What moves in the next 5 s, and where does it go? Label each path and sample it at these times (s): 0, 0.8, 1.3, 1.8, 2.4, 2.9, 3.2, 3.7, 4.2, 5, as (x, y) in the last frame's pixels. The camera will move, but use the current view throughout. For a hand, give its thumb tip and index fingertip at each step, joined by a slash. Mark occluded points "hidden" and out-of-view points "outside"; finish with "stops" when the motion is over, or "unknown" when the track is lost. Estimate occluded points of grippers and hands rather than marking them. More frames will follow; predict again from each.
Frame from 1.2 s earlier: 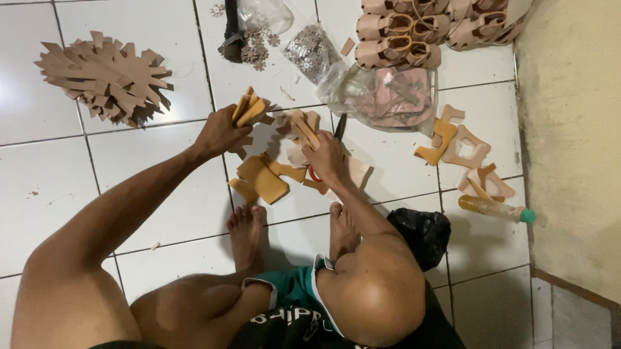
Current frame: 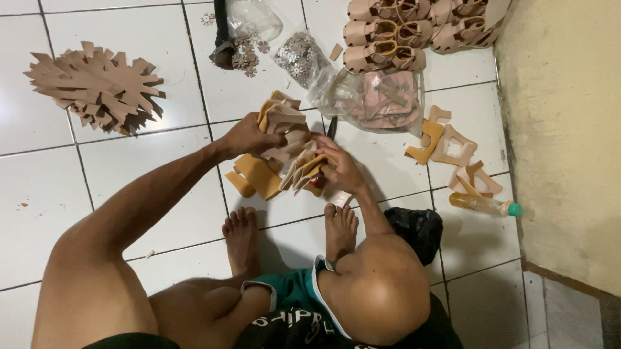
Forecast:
stack of tan and yellow leather cutouts: (279, 118) (269, 114) (287, 142) (261, 123) (286, 135) (285, 127) (288, 127) (293, 132) (213, 96) (240, 111)
small bunch of beige leather cutouts: (304, 167) (310, 144) hidden hidden hidden hidden hidden hidden hidden hidden
pale pink leather cutout piece: (336, 195) (336, 195) (336, 195) (330, 184) (301, 162) (305, 127) (318, 140) (305, 145) hidden hidden
bunch of mustard yellow leather cutouts: (255, 176) (255, 176) (255, 176) (255, 176) (255, 176) (255, 176) (255, 176) (255, 176) (251, 172) (332, 124)
left hand: (280, 142)/(279, 139) (272, 136)/(266, 139) (281, 164)/(281, 160) (257, 138)/(252, 141) (282, 154)/(284, 154) (300, 148)/(291, 153) (295, 153)/(295, 150) (300, 151)/(294, 147) (221, 110)/(218, 106) (246, 130)/(239, 132)
right hand: (319, 164)/(310, 151) (326, 163)/(322, 145) (303, 145)/(310, 123) (334, 172)/(339, 156) (332, 153)/(330, 156) (314, 146)/(314, 122) (322, 134)/(320, 130) (318, 133)/(315, 132) (264, 185)/(272, 149) (358, 115)/(352, 108)

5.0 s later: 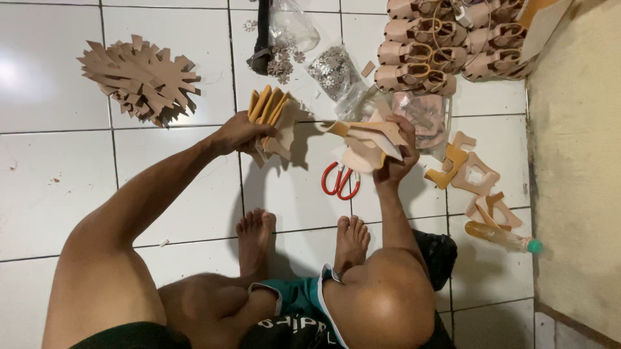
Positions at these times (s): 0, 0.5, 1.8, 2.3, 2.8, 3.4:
stack of tan and yellow leather cutouts: (271, 116) (303, 136) (299, 101) (294, 90) (299, 92) (302, 92)
left hand: (274, 135)/(266, 136) (293, 143)/(299, 138) (286, 117)/(293, 110) (285, 108)/(290, 103) (290, 108)/(296, 104) (291, 109)/(296, 104)
right hand: (387, 134)/(381, 126) (328, 148)/(327, 145) (334, 102)/(324, 151) (335, 89)/(321, 143) (337, 91)/(322, 146) (339, 94)/(324, 145)

